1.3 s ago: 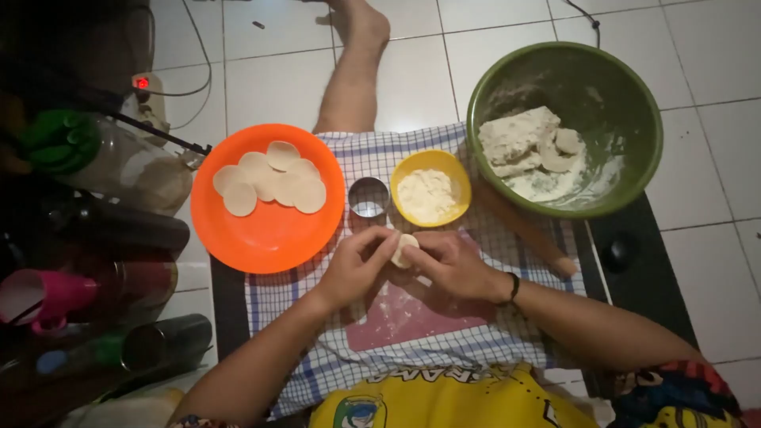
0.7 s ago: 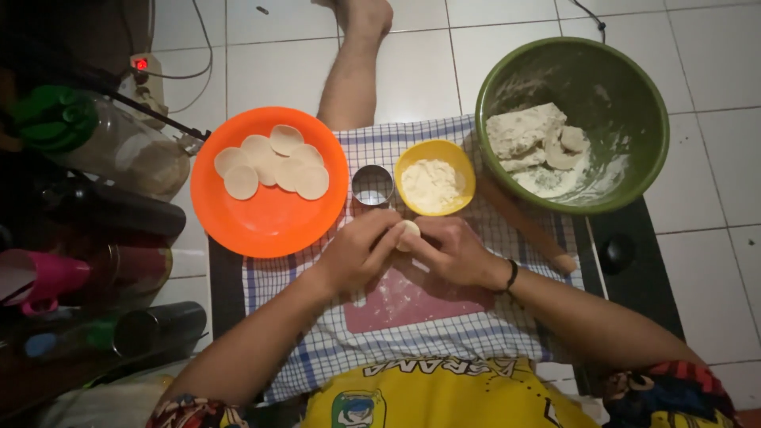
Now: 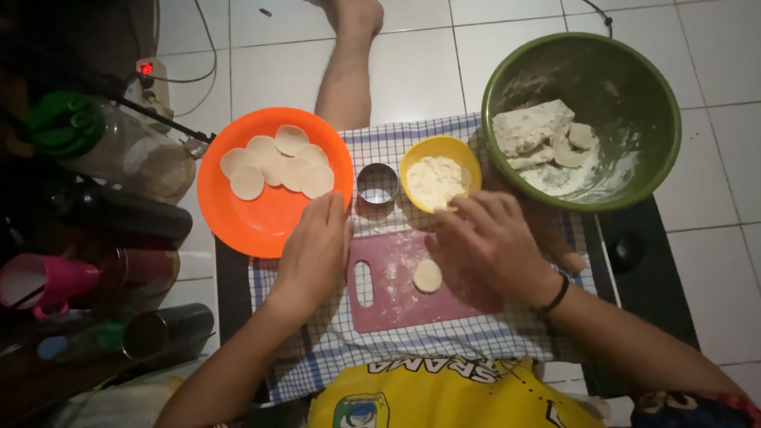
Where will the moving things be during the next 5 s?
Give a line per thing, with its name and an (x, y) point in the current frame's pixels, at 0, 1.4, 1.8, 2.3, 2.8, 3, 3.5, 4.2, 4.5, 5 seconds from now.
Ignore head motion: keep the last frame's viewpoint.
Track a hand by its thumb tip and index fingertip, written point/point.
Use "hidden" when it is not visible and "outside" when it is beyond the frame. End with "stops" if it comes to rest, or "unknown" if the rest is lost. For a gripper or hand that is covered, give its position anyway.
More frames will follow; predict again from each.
small round dough disc: (428, 276) (428, 276) (428, 276) (428, 276) (426, 280) (423, 274) (415, 253) (417, 249) (413, 256) (408, 243)
left hand: (350, 225)/(340, 197) (387, 233)/(389, 200) (416, 260)/(425, 234) (414, 259)/(426, 236) (408, 252)/(422, 234) (406, 249)/(420, 233) (420, 256)/(414, 245) (421, 246)/(420, 238) (416, 254)/(415, 251) (404, 241)/(403, 236)
right hand: (445, 231)/(433, 212) (527, 205)/(538, 177) (555, 206)/(553, 187) (424, 271)/(434, 251) (418, 300)/(428, 270) (414, 288)/(416, 263) (414, 260)/(411, 227) (409, 256)/(413, 260) (408, 264)/(418, 274) (411, 251)/(417, 248)

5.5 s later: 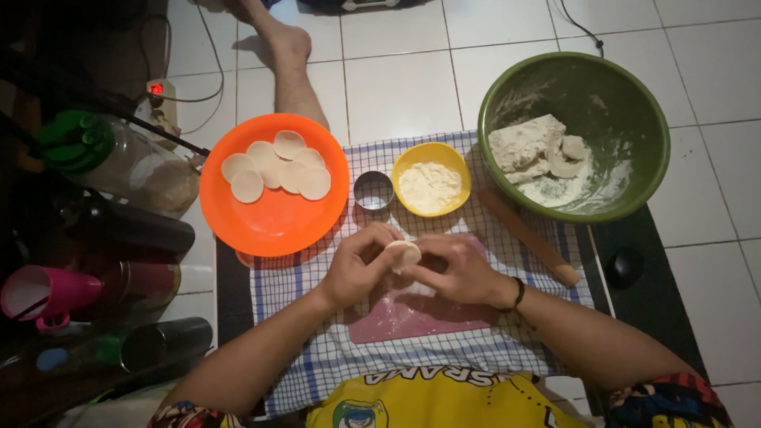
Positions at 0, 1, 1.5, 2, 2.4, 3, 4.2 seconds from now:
left hand: (405, 248)/(400, 255) (417, 269)/(414, 265) (410, 263)/(413, 257) (412, 254)/(410, 251) (412, 264)/(408, 258) (413, 256)/(412, 246) (409, 270)/(405, 264)
right hand: (404, 270)/(414, 265) (404, 277)/(415, 283) (404, 275)/(418, 284) (403, 264)/(420, 277) (403, 274)/(420, 280) stops

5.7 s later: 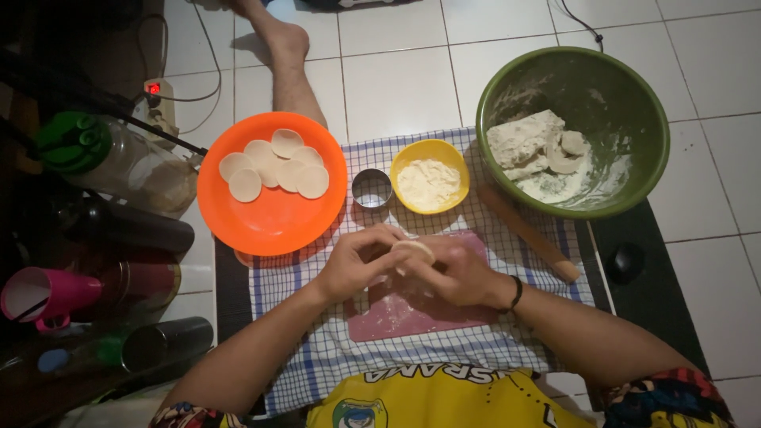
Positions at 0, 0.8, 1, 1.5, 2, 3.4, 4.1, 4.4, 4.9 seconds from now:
right hand: (405, 262)/(414, 271) (398, 278)/(419, 282) (396, 282)/(416, 279) (409, 254)/(423, 268) (400, 269)/(414, 265) (403, 271)/(415, 282) (405, 262)/(417, 273) (406, 267)/(417, 274) (402, 271)/(414, 277)

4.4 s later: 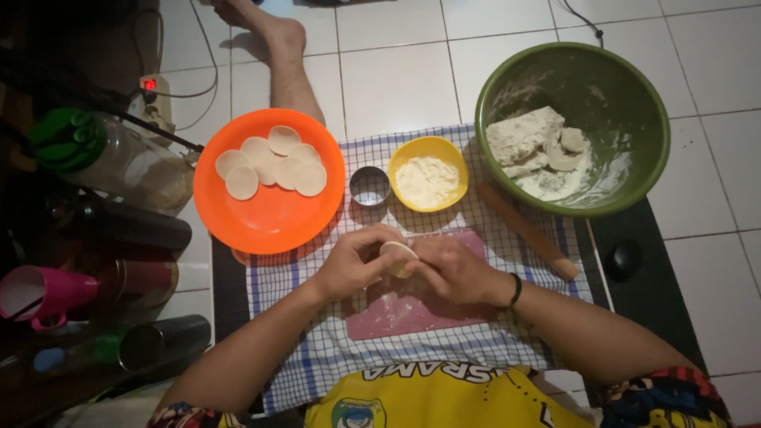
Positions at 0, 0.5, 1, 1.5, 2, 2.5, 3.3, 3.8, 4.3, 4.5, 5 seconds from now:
right hand: (405, 265)/(416, 273) (401, 270)/(413, 276) (400, 275)/(415, 278) (410, 265)/(422, 278) (399, 276)/(416, 277) (401, 271)/(414, 279) (403, 268)/(409, 274) (399, 280)/(414, 280) (405, 264)/(418, 269) (405, 273)/(414, 274) (406, 262)/(413, 267)

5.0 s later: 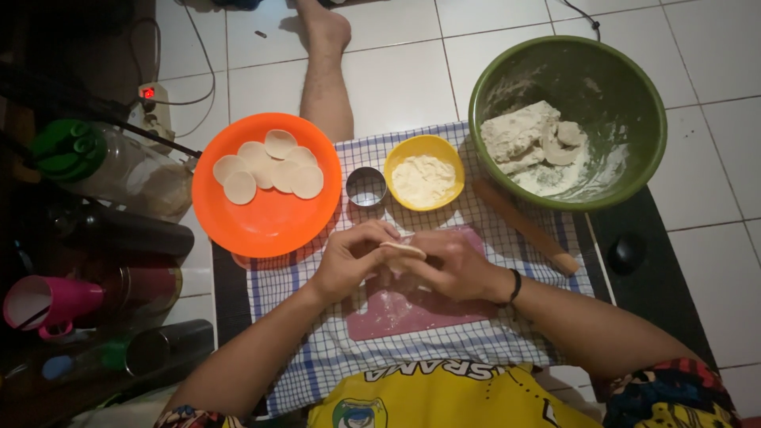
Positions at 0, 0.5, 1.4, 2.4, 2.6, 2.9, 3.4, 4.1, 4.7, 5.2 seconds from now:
right hand: (403, 261)/(411, 265) (398, 270)/(414, 273) (407, 258)/(426, 273) (400, 263)/(416, 273) (397, 265)/(410, 274) (399, 273)/(414, 277) (399, 270)/(415, 274) (399, 271)/(410, 277) (403, 262)/(417, 271) (396, 265)/(411, 278)

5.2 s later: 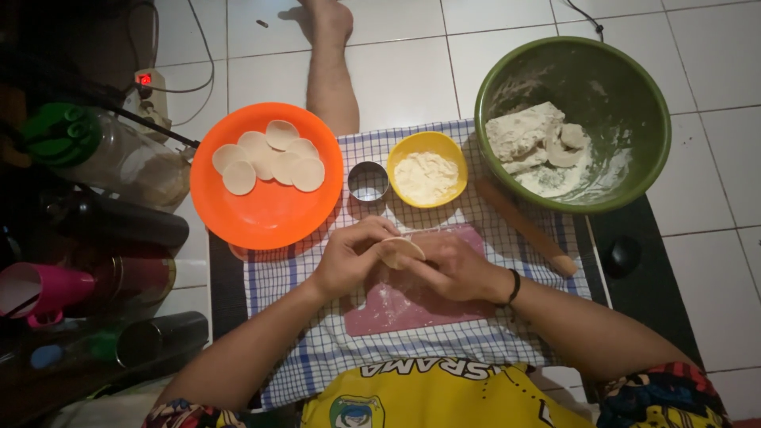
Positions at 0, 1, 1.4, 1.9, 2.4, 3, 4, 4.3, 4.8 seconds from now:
small round dough disc: (402, 252) (402, 254) (403, 259) (399, 243) (398, 245) (399, 238) (406, 243) (396, 238) (402, 233)
left hand: (398, 246)/(399, 247) (403, 253)/(400, 248) (403, 248)/(399, 248) (402, 244)/(402, 234) (400, 248)/(401, 242) (402, 245)/(398, 243) (406, 249)/(406, 235) (396, 231)/(396, 229) (393, 237)/(395, 222)
right hand: (398, 261)/(412, 274) (399, 265)/(409, 272) (403, 264)/(415, 271) (407, 249)/(410, 249) (406, 257)/(401, 247) (404, 254)/(408, 239) (408, 253)/(415, 250) (399, 273)/(396, 218) (408, 247)/(404, 219)

